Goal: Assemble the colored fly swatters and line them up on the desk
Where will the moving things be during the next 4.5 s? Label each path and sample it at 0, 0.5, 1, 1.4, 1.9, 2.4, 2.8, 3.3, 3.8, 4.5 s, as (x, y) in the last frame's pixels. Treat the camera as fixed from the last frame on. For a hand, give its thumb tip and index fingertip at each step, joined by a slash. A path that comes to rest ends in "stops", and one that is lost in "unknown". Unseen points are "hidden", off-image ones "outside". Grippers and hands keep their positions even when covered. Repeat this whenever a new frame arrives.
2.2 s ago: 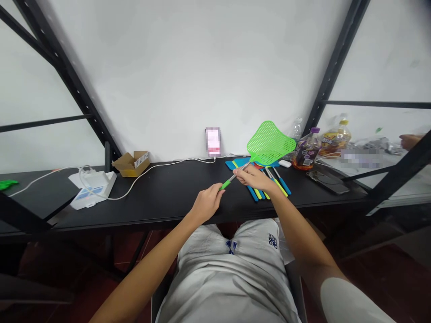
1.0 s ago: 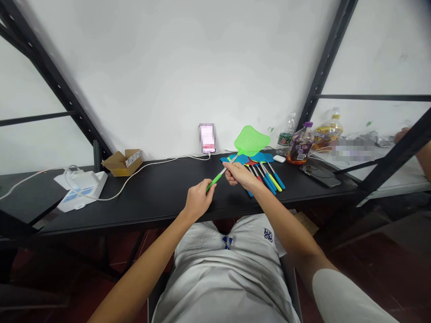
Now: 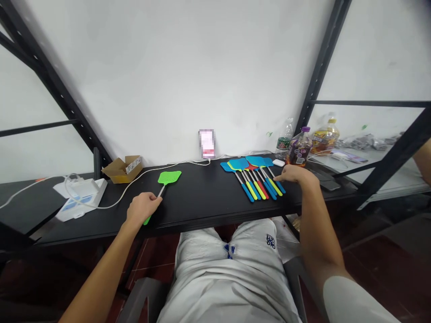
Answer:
blue fly swatter: (265, 164) (265, 164) (270, 163) (269, 161) (265, 153) (201, 162) (188, 172) (217, 161) (240, 154) (244, 150)
blue handle grip: (280, 187) (280, 186) (290, 180) (278, 186) (258, 194) (231, 206) (215, 192) (205, 215) (208, 210) (212, 203)
left hand: (160, 199)/(157, 205) (164, 196)/(156, 199) (162, 192)/(155, 201) (158, 192)/(154, 202) (198, 188)/(189, 186) (233, 208)/(225, 198) (223, 197)/(217, 195) (216, 194)/(216, 195) (222, 196)/(217, 206) (224, 198)/(218, 203)

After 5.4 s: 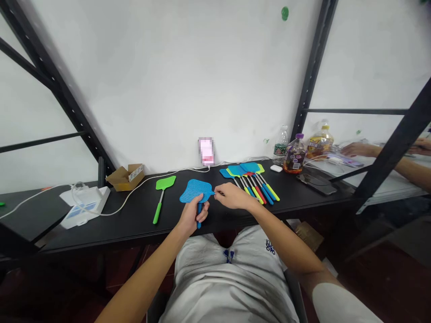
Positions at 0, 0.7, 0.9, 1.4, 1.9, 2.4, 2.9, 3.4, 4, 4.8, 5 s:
blue fly swatter: (201, 192) (198, 192) (198, 193) (188, 192) (199, 193) (198, 193) (197, 193) (197, 193) (196, 192) (201, 173) (221, 158)
blue handle grip: (199, 215) (199, 217) (199, 218) (195, 215) (198, 218) (198, 219) (196, 219) (196, 220) (196, 217) (199, 218) (208, 209)
left hand: (204, 194)/(206, 207) (202, 193)/(204, 204) (201, 192)/(203, 206) (193, 190)/(195, 202) (205, 195)/(201, 204) (204, 194)/(201, 205) (203, 196)/(206, 201) (204, 197)/(207, 203) (203, 195)/(207, 201) (208, 200)/(210, 203) (215, 212)/(217, 210)
right hand: (217, 195)/(219, 202) (216, 195)/(222, 200) (216, 195)/(223, 201) (218, 192)/(229, 199) (222, 199)/(225, 205) (222, 200)/(221, 205) (219, 198)/(217, 204) (217, 198)/(214, 206) (221, 201)/(225, 205) (213, 189)/(215, 193) (214, 177)/(216, 183)

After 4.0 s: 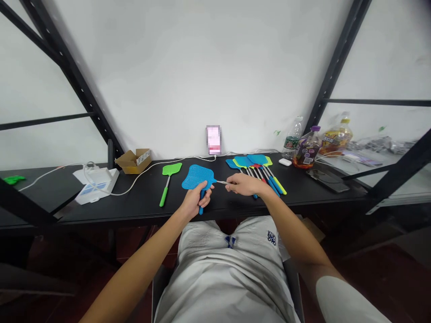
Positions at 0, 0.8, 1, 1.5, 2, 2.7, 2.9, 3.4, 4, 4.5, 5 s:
blue fly swatter: (203, 179) (209, 159) (231, 144) (250, 142) (244, 145) (231, 151) (224, 154) (190, 162) (186, 169) stops
blue fly swatter: (259, 161) (259, 161) (259, 161) (259, 161) (259, 161) (259, 161) (259, 161) (259, 161) (259, 161) (259, 161) (261, 145)
blue handle grip: (201, 203) (205, 203) (214, 195) (212, 195) (211, 194) (214, 191) (216, 210) (181, 200) (178, 196) stops
left hand: (209, 181)/(213, 188) (214, 187)/(216, 190) (221, 199)/(222, 197) (223, 191)/(221, 201) (224, 189)/(220, 201) (223, 190)/(220, 194) (224, 192)/(218, 200) (187, 182)/(184, 192) (184, 184)/(179, 185) (180, 182)/(171, 180) (181, 181)/(173, 179)
right hand: (227, 189)/(231, 193) (221, 177)/(221, 181) (223, 164)/(223, 171) (231, 156)/(231, 163) (226, 161)/(227, 168) (221, 165)/(223, 174) (219, 167)/(222, 177) (249, 154)/(249, 164) (268, 174)/(275, 173) (265, 174)/(271, 171) (264, 157)/(269, 165)

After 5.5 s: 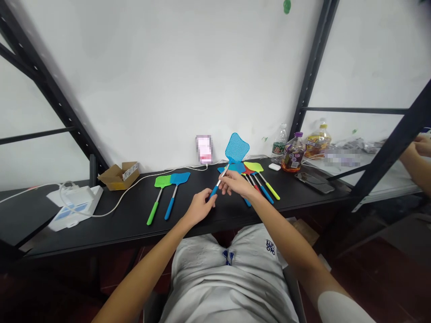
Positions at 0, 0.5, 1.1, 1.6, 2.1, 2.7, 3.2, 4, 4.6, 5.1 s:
blue fly swatter: (234, 154) (253, 150) (208, 185) (210, 191) (212, 189) (213, 190) (212, 189) (210, 188) (212, 189) (214, 190)
blue handle grip: (213, 191) (207, 188) (190, 191) (192, 185) stops
left hand: (218, 195)/(217, 198) (212, 191)/(211, 197) (188, 179)/(193, 189) (201, 188)/(194, 194) stops
right hand: (219, 177)/(220, 179) (237, 164)/(239, 170) (221, 187)/(229, 193) (229, 193)/(228, 198) (230, 190)/(234, 194) (230, 189)/(237, 193) (228, 188)/(238, 192) (229, 184)/(243, 188) (228, 189)/(235, 192) (228, 191)/(234, 193)

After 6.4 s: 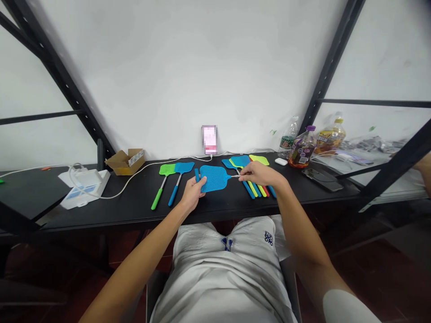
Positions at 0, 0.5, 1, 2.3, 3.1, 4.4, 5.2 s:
blue fly swatter: (218, 178) (223, 173) (268, 120) (242, 143) (205, 143) (227, 138) (195, 170)
blue handle grip: (197, 176) (200, 176) (215, 187) (215, 189) (216, 192) (216, 189) (194, 188)
left hand: (210, 177)/(204, 183) (209, 174)/(207, 184) (223, 188)/(222, 191) (224, 191)/(226, 190) (224, 189)/(223, 191) (225, 190)/(220, 195) (192, 193)/(185, 202)
right hand: (239, 179)/(243, 183) (244, 175)/(248, 179) (249, 151)/(251, 159) (226, 170)/(225, 173) (229, 174)/(219, 165) (227, 174)/(216, 161) (272, 167)/(276, 169)

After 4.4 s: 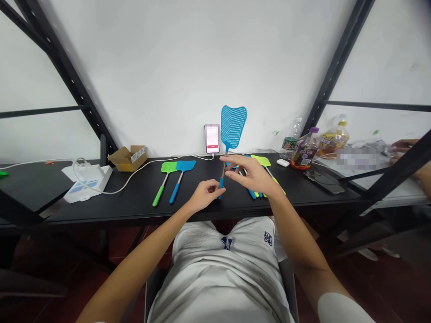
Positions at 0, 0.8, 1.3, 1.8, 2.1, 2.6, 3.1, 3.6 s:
blue fly swatter: (231, 136) (198, 168) (195, 167) stops
yellow fly swatter: (263, 163) (263, 163) (263, 163) (267, 162) (266, 131) (272, 127) (269, 137) (240, 140)
blue handle grip: (221, 186) (201, 183) (195, 183) (192, 186) stops
yellow handle grip: (280, 188) (280, 188) (280, 188) (284, 179) (274, 175) (234, 184) (226, 196) (202, 195)
left hand: (227, 189)/(221, 194) (193, 191)/(187, 199) (191, 188)/(186, 191) (190, 190)/(185, 189) (189, 190)/(184, 189) (226, 194)/(223, 186) (224, 206)/(223, 213) (210, 205)/(209, 204)
right hand: (229, 173)/(219, 159) (274, 168)/(278, 170) (267, 179)/(278, 180) (272, 170)/(278, 175) (268, 159)/(271, 164) (240, 174)/(238, 173) (237, 176)/(235, 185) (245, 175)/(248, 185)

